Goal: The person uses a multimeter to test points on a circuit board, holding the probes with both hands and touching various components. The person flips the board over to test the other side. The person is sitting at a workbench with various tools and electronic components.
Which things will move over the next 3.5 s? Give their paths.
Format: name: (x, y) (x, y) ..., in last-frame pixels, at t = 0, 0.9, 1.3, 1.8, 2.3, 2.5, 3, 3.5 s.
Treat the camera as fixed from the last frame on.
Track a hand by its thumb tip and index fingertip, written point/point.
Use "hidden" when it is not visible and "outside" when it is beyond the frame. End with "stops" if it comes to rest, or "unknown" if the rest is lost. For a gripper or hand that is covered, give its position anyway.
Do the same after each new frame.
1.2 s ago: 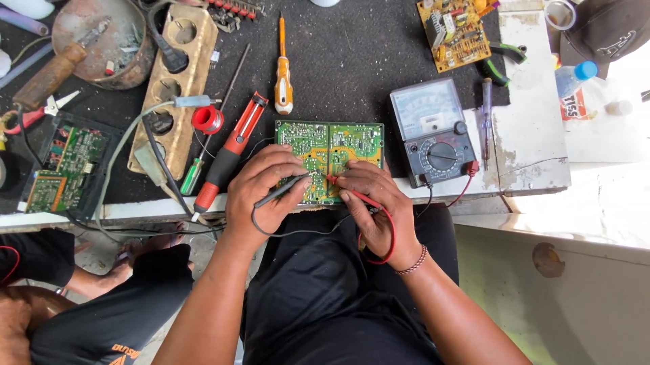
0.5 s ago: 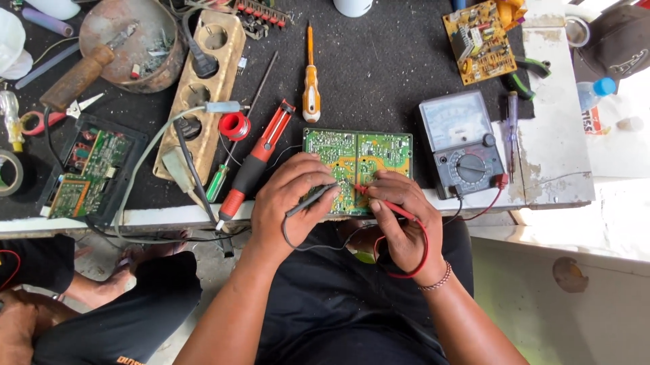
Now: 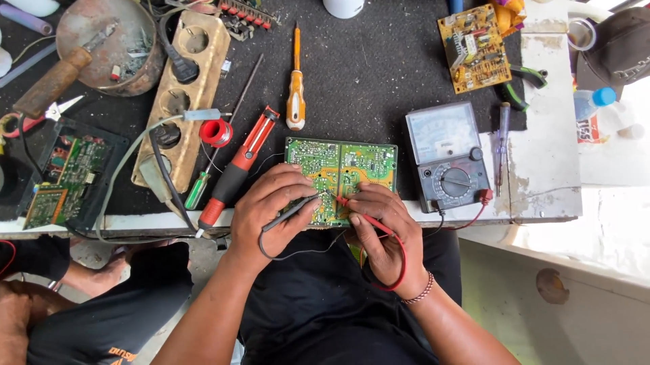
red multimeter probe: (366, 216) (372, 207) (371, 192) (370, 189) (370, 190) (370, 195) (365, 202) (369, 204)
right hand: (352, 213)/(348, 202) (363, 203)/(361, 191) (360, 188)/(359, 179) (359, 185)/(358, 175) (359, 187)/(359, 178) (359, 193)/(360, 184) (350, 200)/(355, 193) (355, 199)/(358, 196)

